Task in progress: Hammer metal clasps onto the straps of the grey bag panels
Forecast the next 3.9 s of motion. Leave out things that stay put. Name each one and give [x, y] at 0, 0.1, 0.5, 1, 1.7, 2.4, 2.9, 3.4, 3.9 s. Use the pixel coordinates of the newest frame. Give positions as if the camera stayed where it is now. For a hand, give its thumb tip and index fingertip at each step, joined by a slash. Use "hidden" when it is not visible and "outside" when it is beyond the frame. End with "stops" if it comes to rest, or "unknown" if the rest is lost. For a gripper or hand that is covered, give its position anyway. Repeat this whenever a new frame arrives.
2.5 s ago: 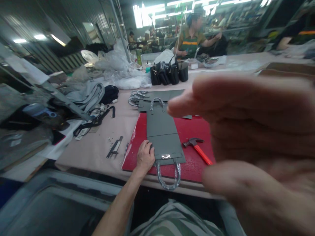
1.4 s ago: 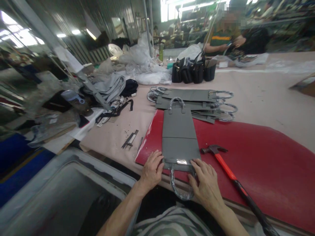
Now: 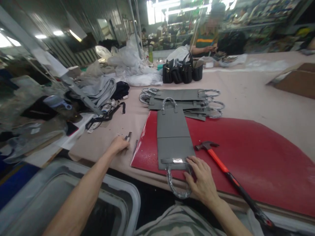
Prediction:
silver metal clasp-setting tool: [128, 138] [126, 139] [136, 143] [148, 150] [145, 152] [147, 158] [149, 160] [143, 162] [146, 164]
left hand: [130, 145]/[127, 145] [132, 142]/[126, 145] [143, 146]/[142, 145] [152, 155]/[153, 151] [152, 156]/[151, 152] [154, 159]/[154, 157] [159, 164]/[158, 161] [155, 167]/[154, 165] [157, 169]/[156, 166]
right hand: [187, 171]/[187, 160] [188, 171]/[187, 161] [187, 171]/[186, 160] [193, 182]/[197, 170] [195, 180]/[189, 183] [179, 177]/[171, 179] [169, 180]/[168, 188] stops

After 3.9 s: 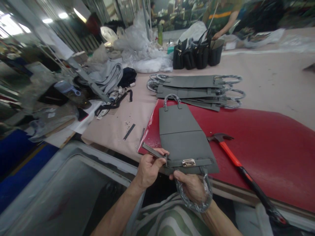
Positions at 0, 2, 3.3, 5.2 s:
claw hammer with red and black handle: [237, 163] [237, 163] [237, 163] [221, 168]
silver metal clasp-setting tool: [154, 152] [169, 154] [170, 142] [174, 151]
left hand: [165, 157]/[164, 155] [174, 157]/[174, 156] [173, 149]/[176, 148] [175, 156]/[177, 156]
right hand: [175, 171]/[173, 177] [183, 168]/[180, 170] unknown

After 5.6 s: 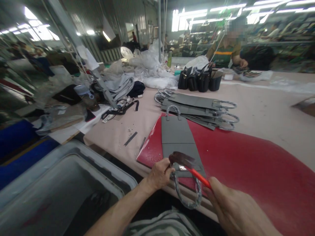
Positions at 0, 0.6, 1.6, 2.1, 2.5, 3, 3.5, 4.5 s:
claw hammer with red and black handle: [209, 186] [225, 183] [237, 189] stops
silver metal clasp-setting tool: [172, 165] [172, 163] [165, 159] [179, 152] [179, 151] [175, 150] [174, 148] [179, 149]
left hand: [171, 167]/[173, 167] [171, 167]/[174, 166] [169, 163]/[170, 163] [187, 158]/[186, 158] [187, 157]/[188, 157] [184, 156]/[184, 157] [184, 153]/[183, 155] [186, 157]/[187, 157]
right hand: [213, 189]/[219, 197] [217, 185]/[222, 196] [198, 178]/[204, 174] [194, 181]/[195, 176] [190, 171]/[186, 169] [188, 172]/[184, 171] [188, 171]/[184, 173] [187, 171]/[186, 178]

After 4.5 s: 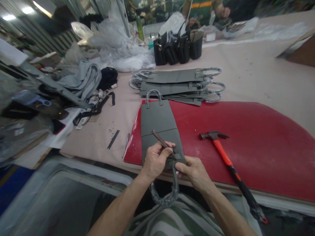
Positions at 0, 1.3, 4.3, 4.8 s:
silver metal clasp-setting tool: [162, 141] [169, 142] hidden [163, 150]

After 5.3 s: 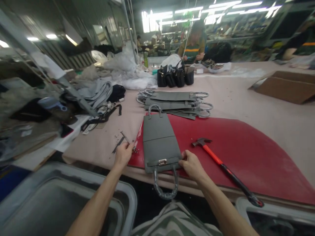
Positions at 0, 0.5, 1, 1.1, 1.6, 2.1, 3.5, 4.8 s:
silver metal clasp-setting tool: [145, 147] [129, 142] [126, 147] stops
dark flat metal bar tool: [118, 144] [118, 144] [118, 144] [118, 144] [118, 144] [118, 144] [119, 142] [150, 146]
right hand: [183, 162]/[182, 159] [181, 162]/[176, 157] [177, 163]/[174, 164] [176, 164]/[174, 165] [181, 164]/[180, 169] [174, 167]/[173, 163] [176, 163]/[174, 162] [175, 168]/[173, 166]

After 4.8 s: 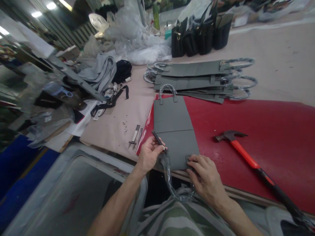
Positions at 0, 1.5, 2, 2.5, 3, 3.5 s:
dark flat metal bar tool: [159, 140] [161, 148] [160, 150] [161, 152] [162, 153] [163, 155]
left hand: [164, 146]/[160, 141] [166, 147]/[166, 144] [167, 148]/[165, 146] [167, 152]/[167, 150] [167, 154]/[168, 151] [168, 156]/[170, 155]
right hand: [190, 168]/[188, 165] [176, 164]/[172, 166] [175, 165]/[175, 170] [175, 166]/[175, 172] [175, 166]/[174, 171] [175, 166]/[173, 170]

